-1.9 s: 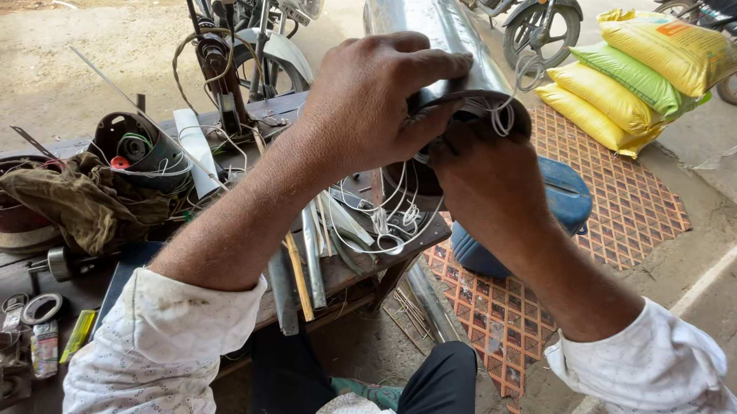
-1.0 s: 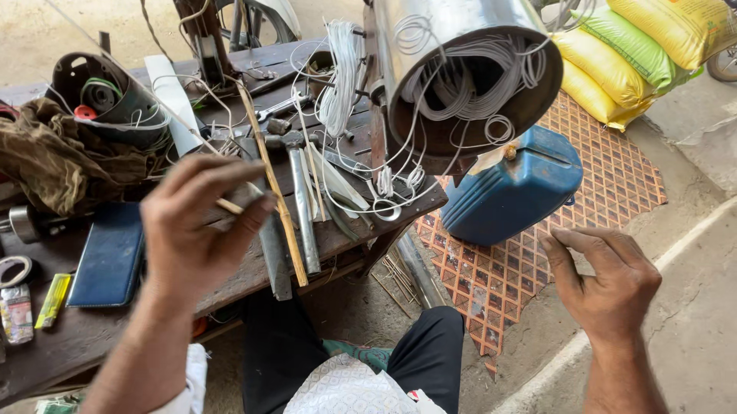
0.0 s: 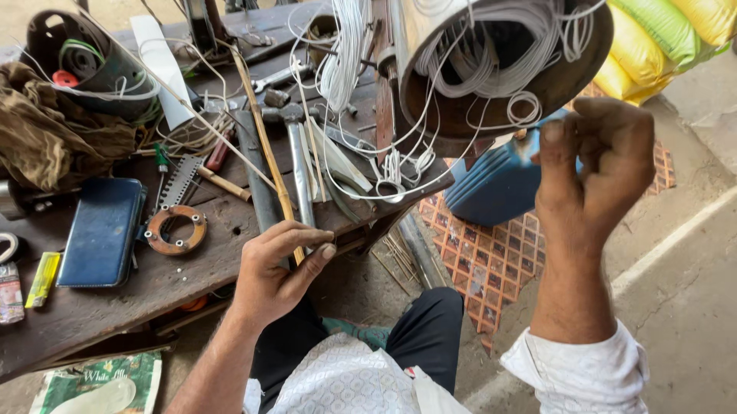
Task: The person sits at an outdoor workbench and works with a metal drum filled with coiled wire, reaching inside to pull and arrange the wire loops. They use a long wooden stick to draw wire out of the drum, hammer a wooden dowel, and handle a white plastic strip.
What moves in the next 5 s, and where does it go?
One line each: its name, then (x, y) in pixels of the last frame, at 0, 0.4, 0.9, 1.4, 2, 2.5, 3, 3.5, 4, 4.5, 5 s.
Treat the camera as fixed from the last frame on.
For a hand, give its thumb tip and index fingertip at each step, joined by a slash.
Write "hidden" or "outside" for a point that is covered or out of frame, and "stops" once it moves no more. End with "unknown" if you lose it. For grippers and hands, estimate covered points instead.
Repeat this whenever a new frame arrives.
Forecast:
shiny metal drum with coiled wire: (495, 46) (492, 78) (513, 101) outside stops
folded white plastic strip: (337, 160) (337, 160) (337, 160) (347, 168) (331, 208) (379, 229) (420, 276) (544, 92) (537, 97) (539, 101) (552, 108)
thin wooden stick: (309, 127) (309, 127) (309, 127) (304, 108) (227, 161) stops
left hand: (329, 250)/(328, 236) (302, 234)/(299, 225) (317, 183)/(302, 161) (333, 142)/(333, 144) (299, 189)/(312, 185) (322, 216)/(302, 179) (375, 251)/(379, 244) (504, 216)/(543, 127) (499, 198)/(524, 68) (514, 163)/(526, 57) (517, 153)/(515, 46)
right hand: (548, 129)/(578, 124) (571, 112)/(554, 104) (597, 108)/(569, 99) (468, 249)/(468, 241) (377, 265)/(391, 219) (434, 270)/(438, 257) (456, 318)/(459, 300) (596, 197)/(594, 164) (546, 189)/(548, 145) (529, 202)/(533, 154) (537, 193)/(542, 143)

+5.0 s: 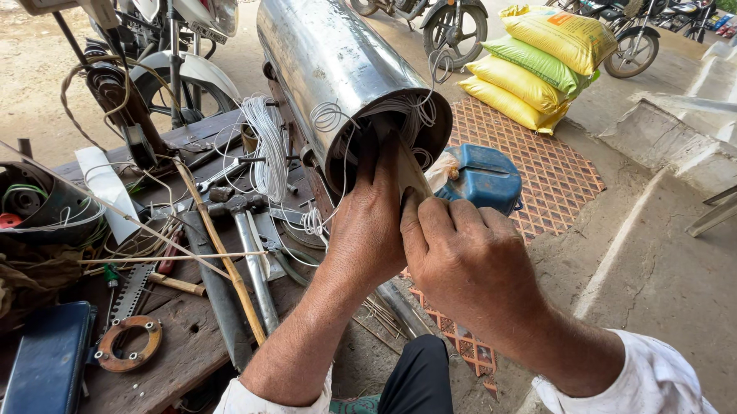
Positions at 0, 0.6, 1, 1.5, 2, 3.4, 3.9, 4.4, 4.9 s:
shiny metal drum with coiled wire: (349, 83) (349, 83) (349, 83) (349, 83) (349, 83) (349, 83) (349, 83) (362, 104) (333, 113)
folded white plastic strip: (409, 170) (401, 165) (405, 165) (399, 148) (385, 130) hidden hidden hidden hidden
left hand: (417, 203)/(385, 128) (410, 210)/(383, 138) (421, 208)/(385, 132) (417, 206)/(378, 123) (410, 302)/(379, 237) (372, 382)/(375, 349) (345, 365)/(349, 334) (310, 220)/(297, 194) (204, 279)/(195, 263)
right hand: (431, 233)/(420, 194) (422, 233)/(413, 201) (429, 229)/(417, 186) (429, 171)/(406, 150) (401, 165)/(401, 160) (386, 151)/(386, 147) (457, 154)/(462, 150) (421, 122)/(442, 105) (390, 134)/(397, 102)

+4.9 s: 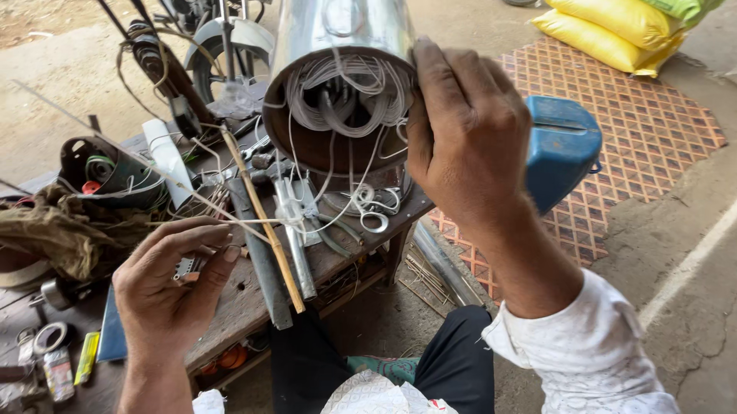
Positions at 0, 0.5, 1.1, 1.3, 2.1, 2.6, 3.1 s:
shiny metal drum with coiled wire: (342, 63) (336, 91) (339, 110) stops
folded white plastic strip: (306, 213) (306, 213) (306, 213) (306, 205) (256, 190) (308, 281) (321, 292)
left hand: (234, 246)/(224, 231) (287, 247)/(280, 233) (294, 222)/(281, 204) (308, 200)/(289, 172) (255, 203)/(214, 178) (300, 289)/(270, 248) (285, 276)/(288, 275)
right hand: (419, 85)/(426, 43) (425, 77)/(412, 30) (406, 324)/(405, 308) (393, 373)/(391, 353) (384, 316)/(387, 280) (343, 306)/(348, 248) (369, 314)/(353, 285)

